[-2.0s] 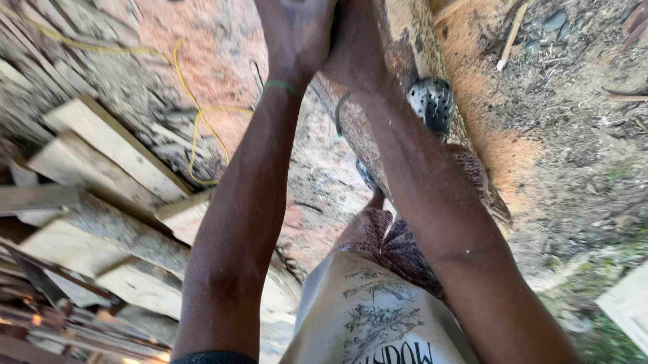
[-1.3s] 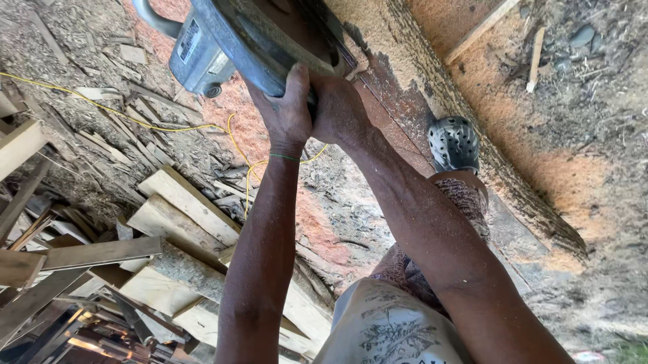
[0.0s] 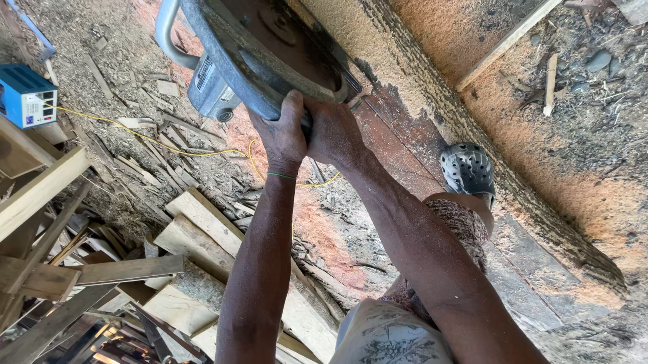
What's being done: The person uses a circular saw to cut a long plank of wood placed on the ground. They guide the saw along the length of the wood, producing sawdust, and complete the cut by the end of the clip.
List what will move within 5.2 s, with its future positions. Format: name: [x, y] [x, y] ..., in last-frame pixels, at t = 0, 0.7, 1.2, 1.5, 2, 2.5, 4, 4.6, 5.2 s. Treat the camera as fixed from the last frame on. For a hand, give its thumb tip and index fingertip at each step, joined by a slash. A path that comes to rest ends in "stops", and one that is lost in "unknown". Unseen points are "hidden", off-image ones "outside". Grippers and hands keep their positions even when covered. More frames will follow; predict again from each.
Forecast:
large grey circular saw: [258, 56] [257, 44] [246, 41] [239, 40] [229, 37] [227, 37] outside outside [208, 2]
left hand: [295, 97]/[267, 77] [285, 85]/[256, 60] unknown
right hand: [290, 135]/[297, 110] [284, 127]/[291, 98] [271, 153]/[270, 124] [257, 171]/[255, 142] [293, 156]/[295, 132] [290, 135]/[295, 114] [281, 118]/[283, 91] [273, 110]/[273, 85] [274, 102]/[283, 92]

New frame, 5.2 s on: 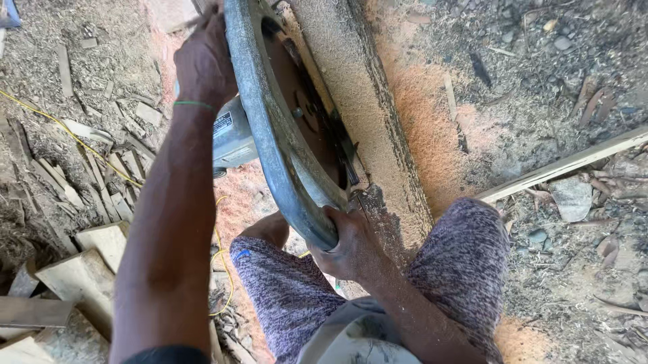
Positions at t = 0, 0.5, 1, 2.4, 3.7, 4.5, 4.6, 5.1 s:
large grey circular saw: [275, 121] [273, 116] [272, 129] [277, 125] [259, 90] [250, 85] [242, 95] [248, 85]
left hand: [246, 54]/[227, 22] [231, 35]/[224, 22] [233, 44]/[223, 40] [224, 64]/[218, 61] [201, 32]/[192, 19] [194, 15]/[186, 11] [198, 19]/[188, 15] [212, 17]/[190, 12]
right hand: [309, 238]/[321, 230] [307, 233]/[319, 225] [299, 256]/[314, 217] [317, 238]/[330, 226] [299, 206]/[311, 194] [291, 193]/[301, 178] [288, 198]/[302, 178] [282, 198]/[301, 174]

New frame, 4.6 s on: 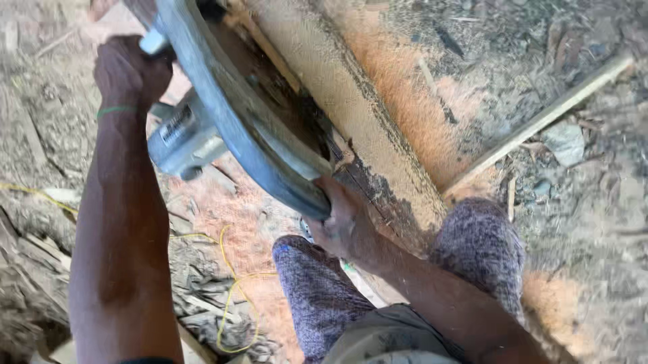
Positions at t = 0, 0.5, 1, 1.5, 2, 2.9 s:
large grey circular saw: [231, 111] [235, 99] [227, 103] [252, 86] [224, 76] [193, 97]
left hand: [165, 45]/[153, 44] [179, 40]/[155, 40] [171, 49]/[160, 46] [185, 36]/[188, 42] [186, 33]/[191, 37] outside
right hand: [306, 202]/[315, 178] [301, 203]/[312, 175] [314, 195]/[321, 186] [299, 186]/[311, 173] [254, 172]/[279, 119] [277, 163]/[285, 149]

